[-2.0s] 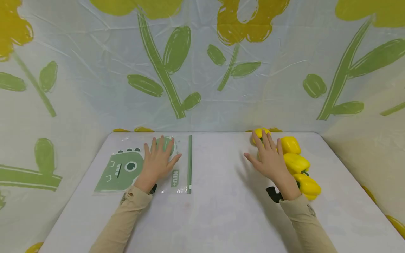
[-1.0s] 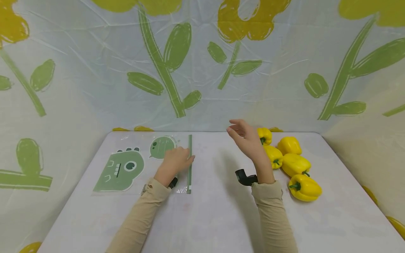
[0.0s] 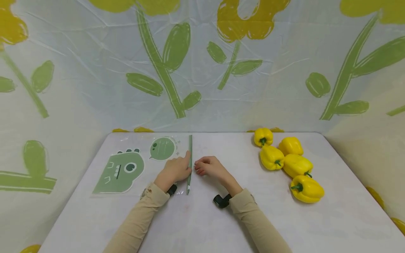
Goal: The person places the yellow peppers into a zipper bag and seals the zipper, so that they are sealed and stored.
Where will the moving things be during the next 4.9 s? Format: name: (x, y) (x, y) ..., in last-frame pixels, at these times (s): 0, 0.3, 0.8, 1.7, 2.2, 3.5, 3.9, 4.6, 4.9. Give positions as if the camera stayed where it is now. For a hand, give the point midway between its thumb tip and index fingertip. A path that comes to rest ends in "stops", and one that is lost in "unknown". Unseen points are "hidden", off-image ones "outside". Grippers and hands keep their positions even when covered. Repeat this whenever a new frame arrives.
clear zipper bag with green dinosaur print: (147, 164) (148, 163) (149, 162) (151, 160) stops
yellow bell pepper: (272, 158) (272, 158) (272, 158) (272, 158) (272, 158) (266, 158) (263, 158) (246, 154) (238, 151)
left hand: (190, 164) (189, 171) (191, 172) (192, 175) (191, 163) stops
right hand: (197, 165) (196, 166) (196, 166) (197, 165) (199, 163) (270, 152) (266, 153) (253, 153) (244, 150)

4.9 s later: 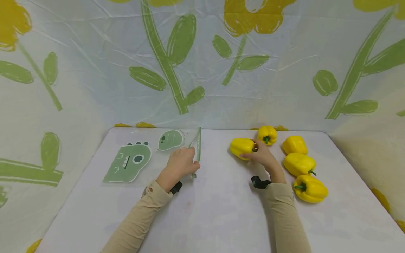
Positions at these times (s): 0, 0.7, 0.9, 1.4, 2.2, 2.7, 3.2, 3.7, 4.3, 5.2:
yellow bell pepper: (242, 148) (216, 136) (207, 142) (198, 145) (193, 145) (189, 143) (186, 143) (185, 141) (181, 141) (181, 141)
right hand: (247, 147) (220, 139) (212, 143) (201, 147) (201, 147) (200, 146) (198, 146) (201, 144) (254, 124) (270, 135)

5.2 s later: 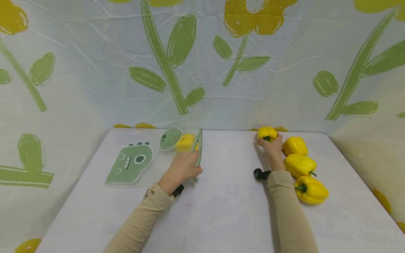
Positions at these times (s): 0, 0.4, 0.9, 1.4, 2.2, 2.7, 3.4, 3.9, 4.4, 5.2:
yellow bell pepper: (267, 134) (266, 134) (244, 126) (212, 141) (201, 144) (198, 143) (192, 143) (190, 143) (186, 143) (185, 143)
right hand: (270, 136) (271, 133) (247, 127) (216, 141) (204, 145) (203, 142) (202, 143) (200, 144) stops

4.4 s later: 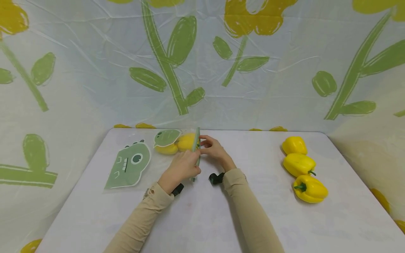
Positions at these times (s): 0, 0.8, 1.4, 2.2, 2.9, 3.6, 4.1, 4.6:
yellow bell pepper: (310, 189) (310, 189) (310, 189) (310, 189) (310, 189) (307, 190) (301, 196) (283, 171)
right hand: (198, 144) (198, 146) (205, 145) (275, 139) (311, 188) (307, 192) (299, 198) (282, 169)

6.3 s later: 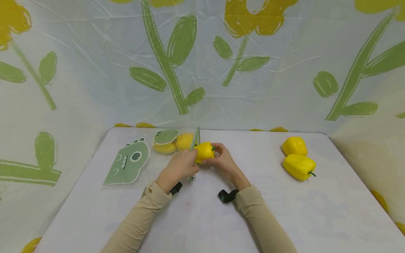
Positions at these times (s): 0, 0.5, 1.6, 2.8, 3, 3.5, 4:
yellow bell pepper: (203, 153) (200, 154) (197, 157) (188, 154) (186, 154) stops
right hand: (208, 152) (204, 154) (209, 152) (202, 158) (202, 160) (204, 156) (236, 138)

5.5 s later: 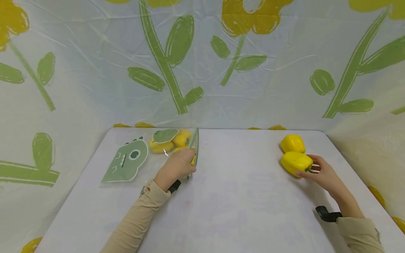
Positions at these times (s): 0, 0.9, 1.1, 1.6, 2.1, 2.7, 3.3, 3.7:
yellow bell pepper: (296, 163) (279, 146) (265, 139) (224, 133) (211, 151) (211, 156) (204, 155) (201, 155)
right hand: (304, 164) (284, 147) (270, 139) (229, 134) (216, 151) (215, 155) (208, 154) (205, 154)

